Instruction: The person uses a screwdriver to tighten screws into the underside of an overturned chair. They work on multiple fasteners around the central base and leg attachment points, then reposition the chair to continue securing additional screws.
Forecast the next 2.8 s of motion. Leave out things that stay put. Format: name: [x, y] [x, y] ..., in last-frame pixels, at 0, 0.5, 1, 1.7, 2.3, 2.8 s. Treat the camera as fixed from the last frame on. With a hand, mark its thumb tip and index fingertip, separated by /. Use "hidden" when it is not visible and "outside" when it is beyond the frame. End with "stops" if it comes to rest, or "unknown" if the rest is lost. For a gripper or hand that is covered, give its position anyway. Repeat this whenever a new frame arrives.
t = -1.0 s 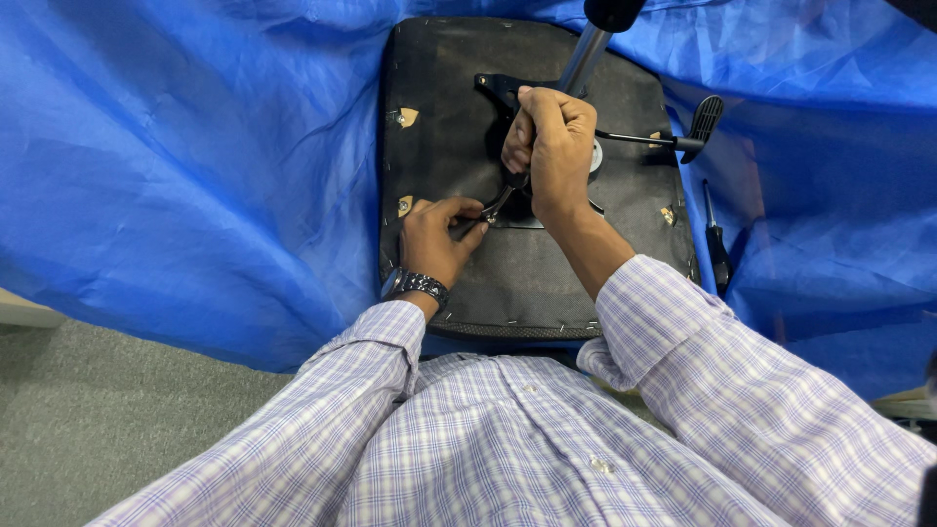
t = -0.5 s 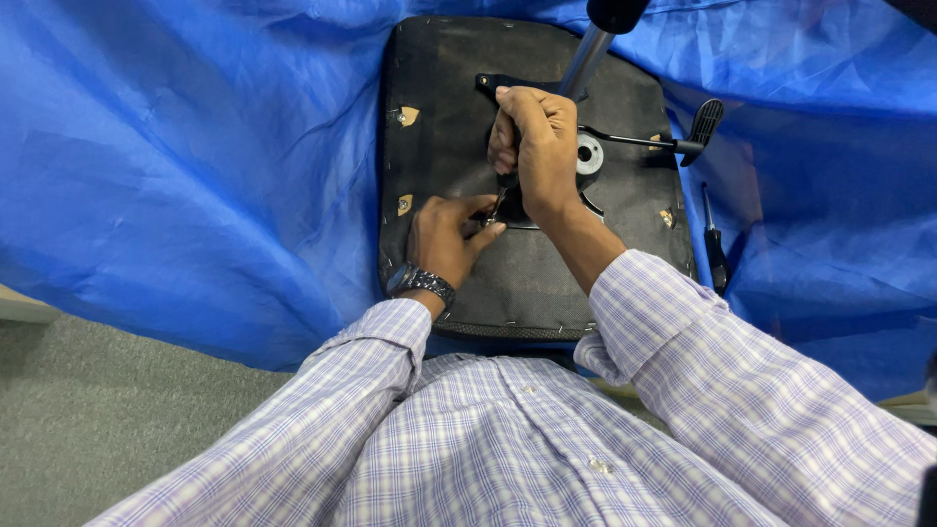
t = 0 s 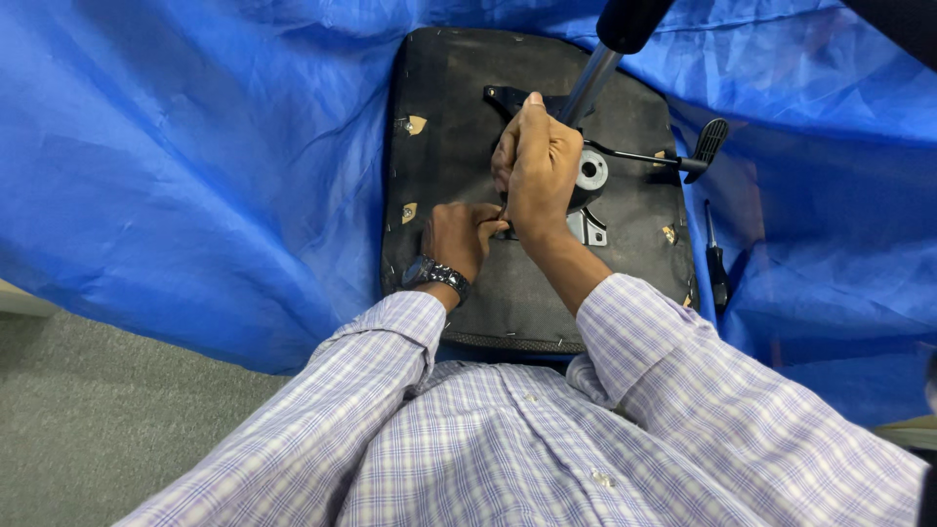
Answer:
black-handled flathead screwdriver: [511, 187] [504, 185] hidden hidden [583, 269] [747, 298]
left hand: [505, 222]/[501, 209] [505, 218]/[502, 212] [500, 223]/[494, 216] [481, 225]/[483, 217] [519, 237]/[522, 226] [386, 222]/[389, 205]
right hand: [538, 99]/[513, 163] [511, 84]/[508, 141] [485, 99]/[504, 155] [528, 73]/[502, 150] [588, 296]/[598, 290] [717, 318]/[716, 317]

